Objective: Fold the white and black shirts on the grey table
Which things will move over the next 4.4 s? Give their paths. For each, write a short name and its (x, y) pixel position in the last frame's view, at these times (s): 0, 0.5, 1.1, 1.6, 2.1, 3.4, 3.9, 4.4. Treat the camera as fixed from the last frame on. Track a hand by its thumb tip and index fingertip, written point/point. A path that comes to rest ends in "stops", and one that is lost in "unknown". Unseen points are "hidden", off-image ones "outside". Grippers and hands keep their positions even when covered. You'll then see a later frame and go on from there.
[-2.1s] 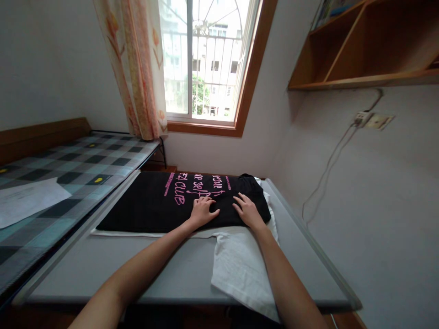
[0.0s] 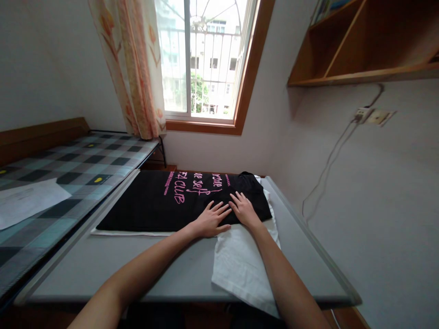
black shirt with pink lettering: (187, 200) (187, 200) (188, 201) (188, 199) (187, 203) (188, 209) (187, 209) (188, 205)
white shirt: (232, 240) (232, 240) (232, 240) (232, 240) (232, 249) (222, 265) stops
left hand: (230, 228)/(235, 210) (216, 208)/(217, 200) (163, 203)/(163, 192) (165, 205)/(164, 193) (163, 208)/(163, 196) unknown
right hand: (230, 202)/(230, 194) (229, 206)/(231, 197) (230, 205)/(230, 198) (229, 207)/(229, 198) (229, 211)/(230, 201) (270, 234)/(263, 229) (269, 222)/(266, 218) (266, 209)/(265, 205)

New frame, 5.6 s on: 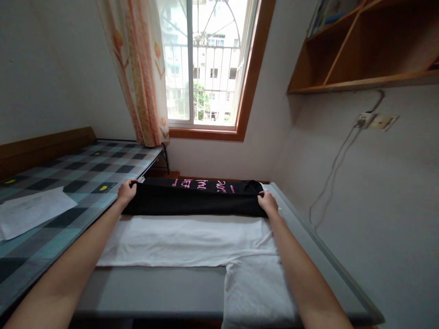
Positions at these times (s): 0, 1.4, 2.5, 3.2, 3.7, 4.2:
left hand: (136, 184)/(138, 183) (183, 200)/(182, 194) (182, 201)/(178, 194) (168, 197)/(164, 191) (142, 196)/(137, 193) (134, 196)/(135, 190)
right hand: (259, 196)/(259, 194) (239, 199)/(243, 195) (241, 201)/(245, 195) (240, 200)/(245, 194) (236, 202)/(239, 195) (236, 203)/(239, 195)

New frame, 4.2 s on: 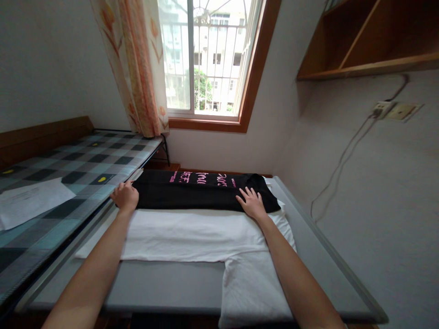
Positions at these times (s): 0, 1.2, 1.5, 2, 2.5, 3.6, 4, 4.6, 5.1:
black shirt with pink lettering: (200, 191) (199, 191) (198, 193) (197, 196) (194, 200) stops
white shirt: (201, 234) (201, 234) (201, 234) (198, 247) (192, 259) (191, 263) stops
left hand: (132, 188)/(132, 183) (175, 197)/(173, 186) unknown

